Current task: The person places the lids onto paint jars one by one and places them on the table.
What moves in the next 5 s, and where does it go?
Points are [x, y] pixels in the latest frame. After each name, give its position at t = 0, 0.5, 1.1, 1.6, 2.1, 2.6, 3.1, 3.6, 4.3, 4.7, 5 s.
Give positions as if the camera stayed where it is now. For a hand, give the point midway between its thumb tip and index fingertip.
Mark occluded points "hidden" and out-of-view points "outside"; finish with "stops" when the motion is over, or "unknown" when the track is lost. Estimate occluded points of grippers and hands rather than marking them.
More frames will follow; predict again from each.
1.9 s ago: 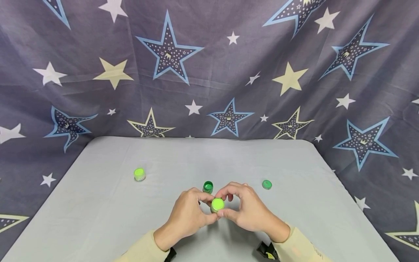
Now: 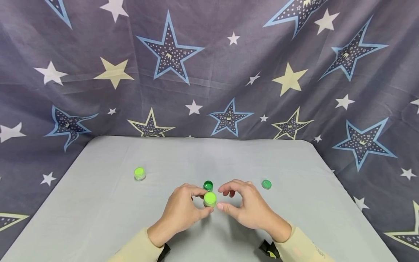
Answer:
paint jar with lime green lid: [209, 199] [198, 193] [185, 184] [175, 179] [169, 178] [168, 181] stops
left hand: [207, 202] [195, 195] [182, 186] [172, 180] [167, 180] [164, 184] [164, 184] [175, 178] [192, 183] [197, 182] [200, 183]
right hand: [212, 198] [218, 196] [227, 192] [235, 190] [243, 190] [247, 190] stops

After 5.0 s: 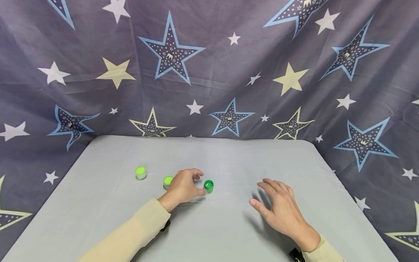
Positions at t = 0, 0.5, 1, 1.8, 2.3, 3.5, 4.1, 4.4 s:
dark green paint jar: [209, 186] [209, 186] [209, 186] [207, 186] [206, 189] [206, 199] [207, 202] [207, 203]
left hand: [200, 183] [202, 186] [204, 188] [203, 188] [202, 192] [203, 203] stops
right hand: [248, 191] [248, 191] [247, 191] [248, 190] [251, 188] [257, 181] stops

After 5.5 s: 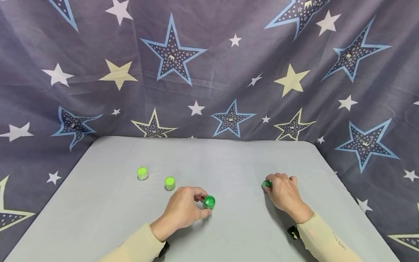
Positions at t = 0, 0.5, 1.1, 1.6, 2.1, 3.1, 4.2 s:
dark green paint jar: [209, 202] [210, 203] [211, 202] [212, 201] [214, 201] [217, 201] [221, 202]
dark green jar lid: [267, 185] [267, 184] [263, 185] [260, 185] [257, 187] [249, 191] [239, 195]
left hand: [205, 206] [207, 207] [207, 206] [208, 205] [210, 204] [213, 204] [217, 205]
right hand: [260, 184] [260, 183] [256, 184] [253, 186] [249, 188] [242, 190] [232, 195]

